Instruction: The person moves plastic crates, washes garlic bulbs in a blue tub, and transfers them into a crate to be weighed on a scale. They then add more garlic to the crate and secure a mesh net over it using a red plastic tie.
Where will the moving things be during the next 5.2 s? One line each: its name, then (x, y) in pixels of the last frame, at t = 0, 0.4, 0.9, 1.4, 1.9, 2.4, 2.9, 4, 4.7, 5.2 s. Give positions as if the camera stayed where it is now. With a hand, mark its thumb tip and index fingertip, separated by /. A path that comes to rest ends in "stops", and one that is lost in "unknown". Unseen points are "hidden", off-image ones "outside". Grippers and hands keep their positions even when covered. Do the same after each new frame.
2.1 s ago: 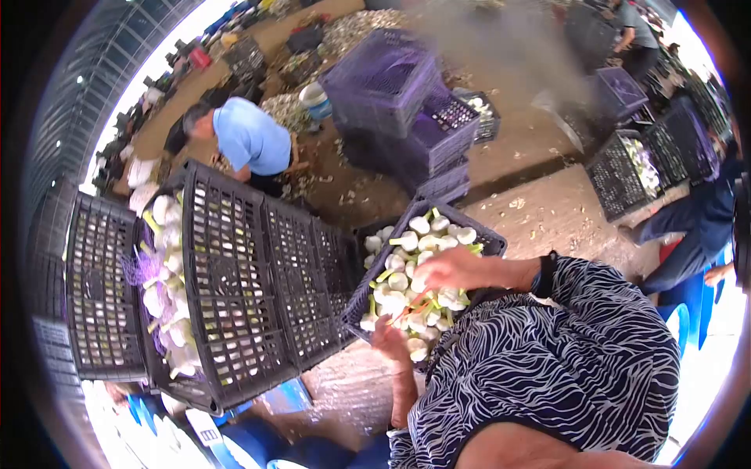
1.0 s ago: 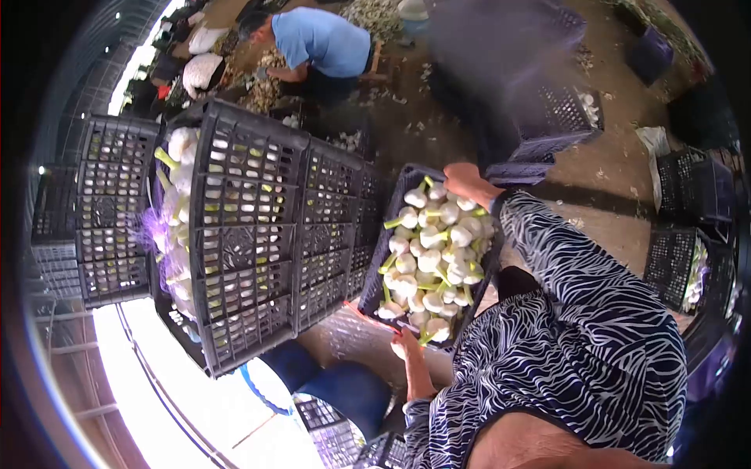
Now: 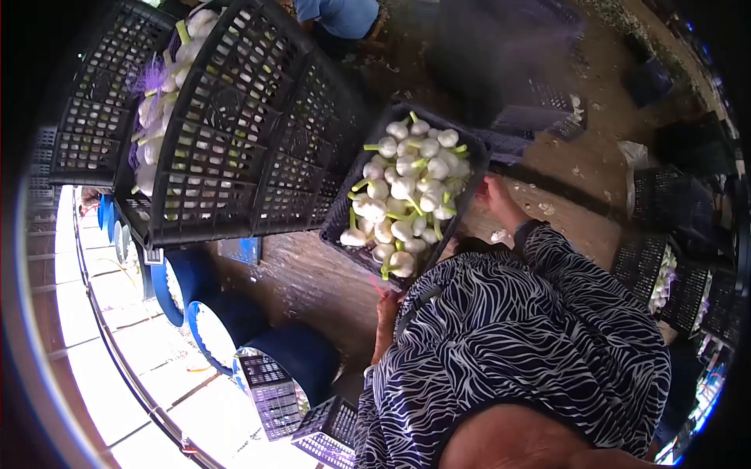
purple mesh net: (408, 197) (407, 197) (409, 195) (414, 189) (405, 195) (404, 201) (399, 202) (398, 191) (375, 186) (386, 204)
red plastic tie: (380, 290) (386, 286) (365, 285) (366, 294) (370, 291) (371, 282) (363, 294) (347, 273) (292, 260) (305, 236)
left hand: (394, 295)/(395, 294) (399, 288)/(402, 290) (388, 297)/(390, 296) (382, 302)/(385, 301) (388, 298)/(389, 297) (392, 290)/(393, 291) (377, 297)/(382, 298) (336, 253)/(335, 254) (299, 260)/(303, 258) (315, 244)/(318, 245)
right hand: (483, 175)/(478, 178) (484, 163)/(483, 176) (496, 150)/(498, 158) (494, 139)/(496, 134) (430, 212)/(424, 200) (482, 207)/(479, 194) (453, 197)/(450, 185) (412, 103)/(415, 102) (387, 72)/(390, 77) (387, 76)/(388, 76)

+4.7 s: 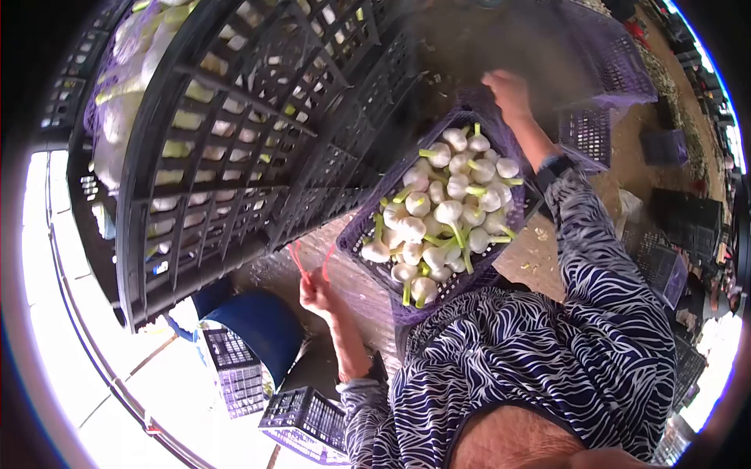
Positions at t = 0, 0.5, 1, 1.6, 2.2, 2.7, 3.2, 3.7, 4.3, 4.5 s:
purple mesh net: (437, 215) (433, 230) (443, 247) (442, 224) (445, 218) (446, 237) (437, 228) (425, 234) (441, 227) (433, 231)
red plastic tie: (305, 270) (336, 255) (341, 260) (345, 258) (354, 242) (341, 267) (348, 247) (335, 252) (353, 250) (347, 257)
left hand: (314, 271)/(319, 270) (348, 268)/(349, 268) (341, 277)/(342, 275) (349, 269)/(352, 270) (360, 258)/(364, 257) (351, 284)/(353, 285) (357, 264)/(355, 265) (346, 268)/(346, 270) (363, 264)/(362, 265) (357, 270)/(356, 268)
right hand: (485, 76)/(484, 82) (470, 72)/(470, 72) (539, 132)/(534, 125) (455, 115)/(449, 108) (475, 89)/(470, 89) (511, 160)/(503, 157) (416, 231)/(414, 223) (402, 251)/(398, 238) (400, 232)/(401, 223) (386, 222)/(380, 199)

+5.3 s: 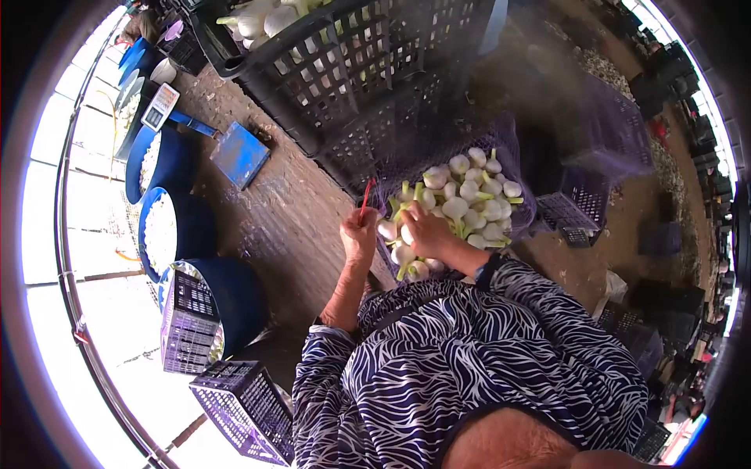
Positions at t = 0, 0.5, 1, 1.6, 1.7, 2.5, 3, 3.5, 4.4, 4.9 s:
purple mesh net: (449, 200) (446, 202) (462, 199) (462, 202) (462, 201) (468, 198) (468, 198) (470, 192) (452, 215) (451, 216)
red plastic tie: (365, 199) (357, 202) (365, 207) (374, 194) (375, 196) (374, 196) (379, 191) (383, 192) (370, 260) (354, 241)
left hand: (373, 212)/(375, 214) (359, 214)/(363, 216) (380, 214)/(383, 219) (389, 211)/(390, 214) (389, 212)/(390, 215) (384, 218)/(385, 215) (382, 216)/(383, 215) (391, 218)/(392, 220) (401, 281)/(404, 285) (388, 249)/(388, 243)
right hand: (418, 236)/(409, 213) (411, 199)/(413, 184) (415, 187)/(420, 177) (428, 231)/(427, 218) (426, 234)/(429, 220) (405, 275)/(409, 261) (415, 249)/(420, 243) (438, 231)/(436, 203) (428, 270)/(425, 263) (463, 287)/(451, 273)

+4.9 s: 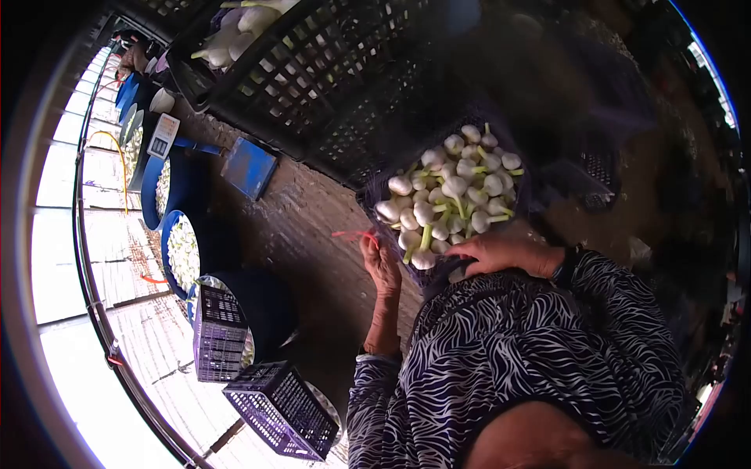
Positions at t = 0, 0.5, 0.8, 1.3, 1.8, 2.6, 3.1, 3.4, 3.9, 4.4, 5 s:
purple mesh net: (442, 199) (452, 184) (457, 171) (457, 184) (453, 191) (450, 193) (445, 183) (448, 190) (453, 188) (463, 180) (460, 193)
red plastic tie: (358, 236) (407, 207) (432, 190) (371, 260) (518, 291) (590, 272) stops
left hand: (383, 240)/(385, 234) (451, 222)/(446, 224) (460, 215)/(454, 208) (393, 255)/(379, 240) (617, 387)/(616, 382) (436, 205)/(436, 201) (433, 197)/(403, 176) (447, 189)/(438, 190) (427, 188)/(429, 184) (448, 184)/(449, 184) (460, 243)/(398, 222)
right hand: (464, 270)/(450, 256) (439, 226)/(419, 201) (446, 228)/(447, 225) (439, 207)/(436, 207) (439, 212)/(437, 210) (485, 143)/(478, 122) (457, 169)/(455, 171) (453, 172)/(451, 175) (449, 209)/(429, 176) (440, 210)/(431, 188) (442, 200)/(436, 186)

